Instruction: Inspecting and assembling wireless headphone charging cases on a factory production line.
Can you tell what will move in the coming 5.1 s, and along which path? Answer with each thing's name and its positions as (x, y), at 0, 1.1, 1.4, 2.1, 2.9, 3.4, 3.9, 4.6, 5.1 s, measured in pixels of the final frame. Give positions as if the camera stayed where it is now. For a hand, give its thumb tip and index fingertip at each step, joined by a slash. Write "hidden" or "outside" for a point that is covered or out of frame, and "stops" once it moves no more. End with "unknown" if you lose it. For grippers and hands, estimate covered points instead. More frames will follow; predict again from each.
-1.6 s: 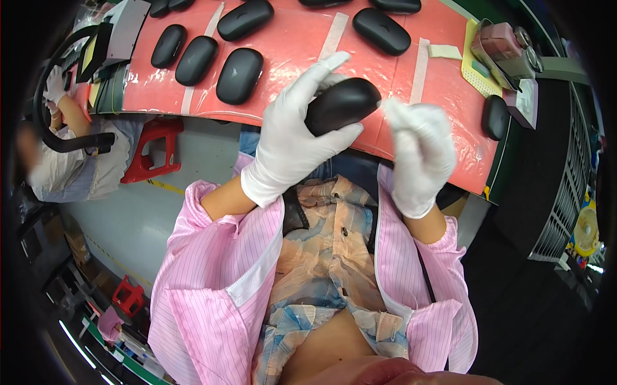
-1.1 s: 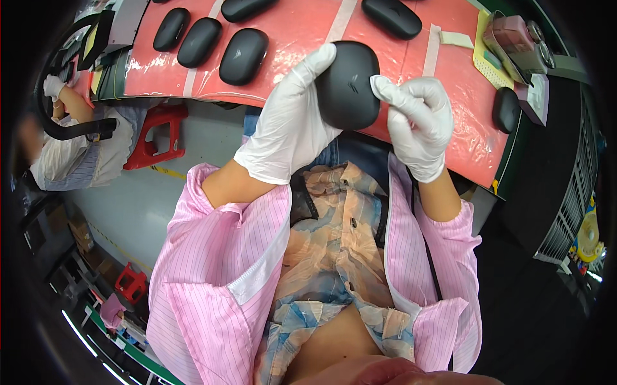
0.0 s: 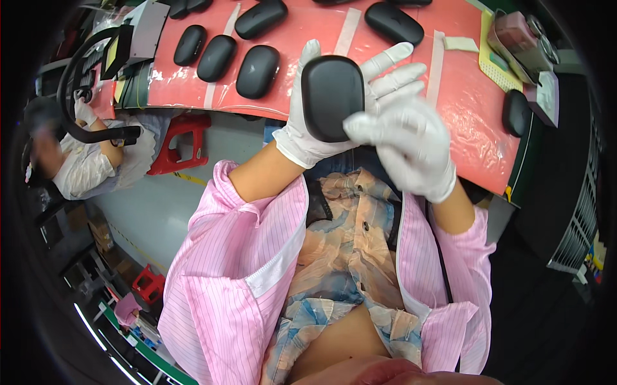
black earbud charging case: (333, 98) (491, 111) (571, 183) hidden hidden hidden hidden hidden hidden
black earbud charging case: (516, 113) (518, 108) (591, 183) hidden hidden hidden hidden hidden hidden
black earbud charging case: (393, 24) (397, 54) (378, 60) (388, 61) (390, 52) (398, 94) (393, 96) (359, 131) (233, 163)
small white wiping cloth: (355, 126) (430, 96) (430, 96) (430, 96) (430, 96) (430, 96) (430, 96) (430, 96) (422, 98)
left hand: (308, 40)/(402, 54) (382, 70)/(396, 32) (387, 79)/(384, 51) (398, 72)/(388, 57) (378, 37)/(399, 27) (403, 127)/(391, 71) (395, 133)/(386, 79) (284, 79)/(386, 86) (189, 152)/(257, 131)
right hand: (387, 134)/(360, 124) (487, 122)/(499, 116) (566, 198)/(580, 182) (575, 243)/(579, 241) unknown

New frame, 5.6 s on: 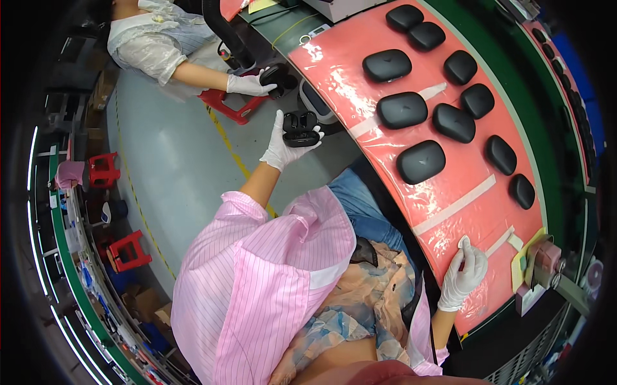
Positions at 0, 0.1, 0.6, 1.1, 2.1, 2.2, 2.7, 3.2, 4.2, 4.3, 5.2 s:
black earbud charging case: (301, 129) (301, 125) (283, 89) (301, 99) (394, 167) (455, 198) (463, 223) (458, 231) (457, 243) (455, 243) (449, 247)
small white wiping cloth: (464, 242) (465, 243) (466, 242) (466, 240) hidden hidden (483, 242) (489, 234) (447, 249) (451, 248) (504, 243)
left hand: (276, 110)/(310, 118) (278, 106)/(310, 114) (262, 79)/(287, 80) (238, 59)/(259, 56) (365, 118)/(419, 120) (451, 133)/(486, 155) (482, 168)/(496, 192) (481, 192)/(491, 202) (476, 207)/(492, 213) (475, 206)/(492, 212) (469, 188)/(479, 227)
right hand: (464, 251)/(468, 238) (464, 252)/(468, 240) (465, 252)/(470, 242) (465, 249)/(471, 237) (562, 264)/(564, 258) (561, 273)/(565, 266) (485, 257)/(488, 243) (483, 248)/(487, 237) (449, 267)/(448, 255) (454, 264)/(455, 251) (499, 251)/(505, 244)

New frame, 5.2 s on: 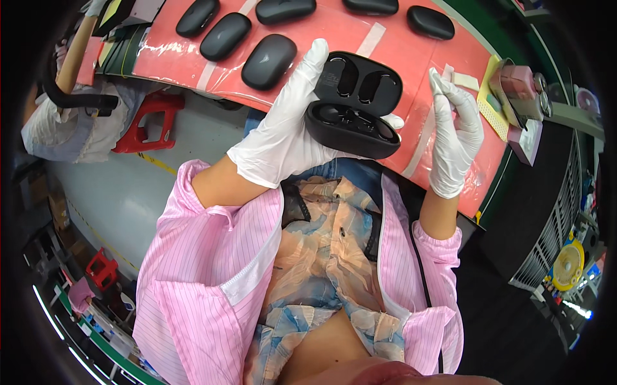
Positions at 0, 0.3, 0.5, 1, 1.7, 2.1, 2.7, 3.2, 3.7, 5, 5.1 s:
black earbud charging case: (353, 120) (360, 128) (358, 123) (360, 113) (378, 99) (381, 106) (365, 116) (361, 93) (353, 111) (410, 104) (440, 110)
small white wiping cloth: (436, 79) (369, 95) (422, 100) (379, 107) (363, 105) (411, 92) (393, 79) (358, 134) (366, 80) (427, 109) (427, 109)
left hand: (315, 41)/(382, 77) (330, 48)/(382, 83) (329, 52)/(385, 89) (348, 82)/(374, 92) (367, 115)/(377, 57) (380, 120)/(389, 49) (355, 73)/(381, 88) (347, 57)/(376, 74) (347, 55)/(383, 89) (429, 105)/(422, 69) (463, 122)/outside
right hand: (438, 93)/(437, 79) (400, 108)/(383, 90) (431, 119)/(422, 103) (389, 127)/(378, 107) (387, 124)/(381, 104) (398, 121)/(389, 97) (407, 104)/(402, 78) (370, 143)/(357, 133) (394, 113)/(378, 87) (390, 131)/(430, 92) (430, 126)/(465, 99)

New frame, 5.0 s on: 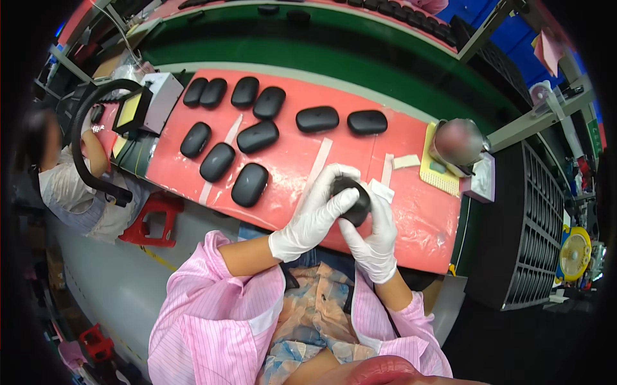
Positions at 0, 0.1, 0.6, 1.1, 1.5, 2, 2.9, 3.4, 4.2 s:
black earbud charging case: (351, 200) (381, 195) (440, 212) (444, 208) stops
black earbud charging case: (299, 17) (299, 17) (299, 17) (299, 17) (299, 17) (268, 12) (309, 130) (348, 195) (359, 214)
left hand: (355, 200)/(351, 172) (357, 210)/(331, 118) unknown
right hand: (343, 224)/(367, 185) (375, 211)/(400, 179) (449, 213)/(457, 202) (435, 223)/(453, 208) (407, 234)/(422, 216) (405, 241)/(415, 223) (324, 170)/(336, 128) (351, 221)/(362, 179) (403, 219)/(402, 216)

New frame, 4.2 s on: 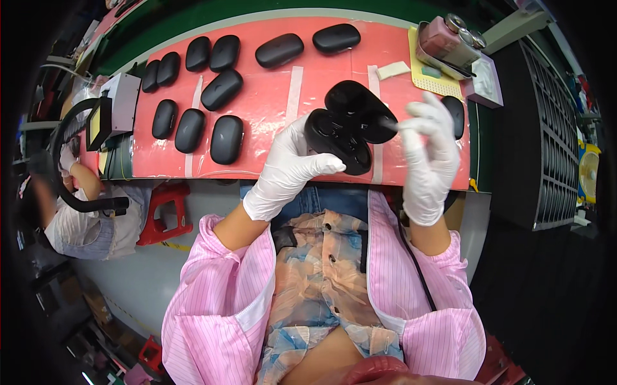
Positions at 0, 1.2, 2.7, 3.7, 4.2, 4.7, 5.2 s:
black earbud charging case: (453, 116) (431, 102) (434, 107) stops
black earbud charging case: (343, 135) (221, 212) (203, 140) (226, 160) (237, 160) (244, 162) (250, 165)
small white wiping cloth: (367, 114) (367, 114) (456, 22) (300, 131) (294, 125) (309, 154) (319, 178)
left hand: (342, 166)/(339, 122) (185, 214)/(246, 177) (146, 159)/(203, 100) (193, 153)/(268, 88) (200, 146)/(273, 96) (211, 140)/(287, 97) (226, 147)/(285, 103)
right hand: (402, 133)/(400, 130) (428, 111)/(442, 86) (460, 26)/(455, 19) (330, 137)/(301, 134) (320, 124)/(297, 119) (342, 143)/(317, 139) (344, 163)/(326, 155)

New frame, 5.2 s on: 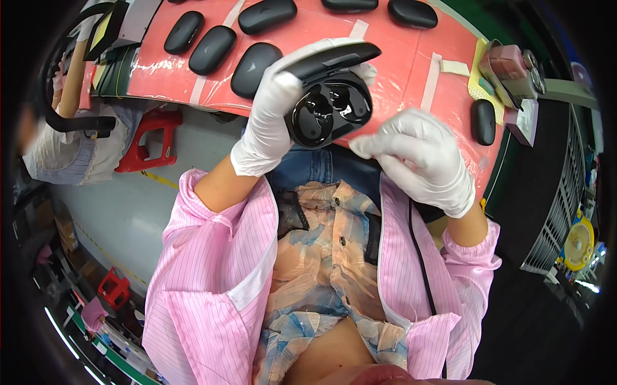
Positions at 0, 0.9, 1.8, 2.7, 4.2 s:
black earbud charging case: (329, 106) (343, 110) (357, 121) (354, 113) (348, 119)
small white wiping cloth: (360, 146) (426, 104) (372, 121) (415, 97) (365, 109)
left hand: (291, 70)/(362, 50) (290, 37)/(366, 63) (330, 57)/(376, 87) (347, 92)/(368, 93) (329, 66)/(361, 91)
right hand: (393, 140)/(380, 124) (432, 115)/(430, 93) (404, 115)/(389, 109) (420, 115)/(428, 89) (376, 117)/(373, 105)

